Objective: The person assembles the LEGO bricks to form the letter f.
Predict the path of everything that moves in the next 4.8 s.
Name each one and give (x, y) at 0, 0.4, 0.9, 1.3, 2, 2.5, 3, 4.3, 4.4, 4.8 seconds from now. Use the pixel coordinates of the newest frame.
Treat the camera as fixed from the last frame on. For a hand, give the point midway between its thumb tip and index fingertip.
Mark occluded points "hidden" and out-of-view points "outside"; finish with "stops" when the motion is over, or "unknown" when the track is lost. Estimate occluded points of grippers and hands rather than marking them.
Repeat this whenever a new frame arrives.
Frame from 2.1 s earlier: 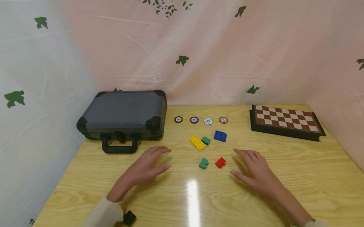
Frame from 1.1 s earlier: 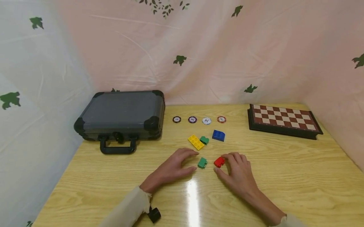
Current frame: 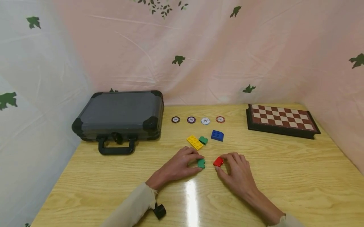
small red LEGO brick: (218, 162) (218, 162) (217, 162) (217, 163) (214, 163) (210, 161) (208, 161) (203, 161) stops
right hand: (219, 163) (218, 162) (217, 163) (216, 163) (214, 161) (210, 160) (208, 161) (203, 162) stops

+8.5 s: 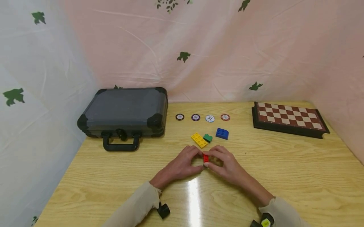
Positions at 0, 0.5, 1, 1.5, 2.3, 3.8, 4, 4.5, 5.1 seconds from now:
right hand: (204, 159) (204, 159) (204, 159) (208, 153) (207, 147) (204, 146) (204, 146) (205, 144) (208, 145)

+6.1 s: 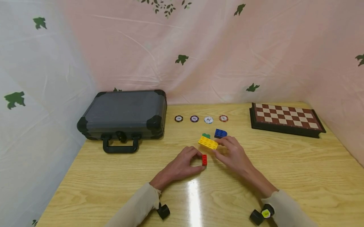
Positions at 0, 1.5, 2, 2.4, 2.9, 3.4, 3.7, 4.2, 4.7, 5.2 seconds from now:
long yellow LEGO brick: (208, 143) (209, 157) stops
right hand: (214, 147) (217, 158) (216, 158) (215, 158) (214, 158) stops

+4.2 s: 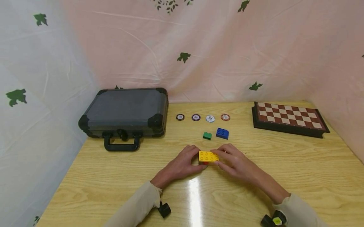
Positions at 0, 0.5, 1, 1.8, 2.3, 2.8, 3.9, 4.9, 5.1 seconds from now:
right hand: (214, 157) (214, 157) (213, 158) (213, 158) (215, 155) (217, 148) (211, 137) (207, 137) (206, 137)

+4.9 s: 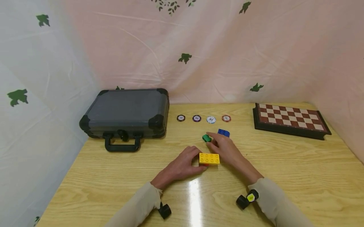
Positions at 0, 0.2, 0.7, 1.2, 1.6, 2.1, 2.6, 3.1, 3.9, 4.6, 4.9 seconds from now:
small green LEGO brick: (207, 138) (207, 138) (208, 141) (210, 141) (212, 140) (214, 142) (215, 144) (213, 146) (210, 152) (209, 155) (209, 155)
right hand: (207, 138) (207, 138) (208, 141) (210, 142) (212, 142) (215, 144) (215, 145) (213, 148) (209, 154) stops

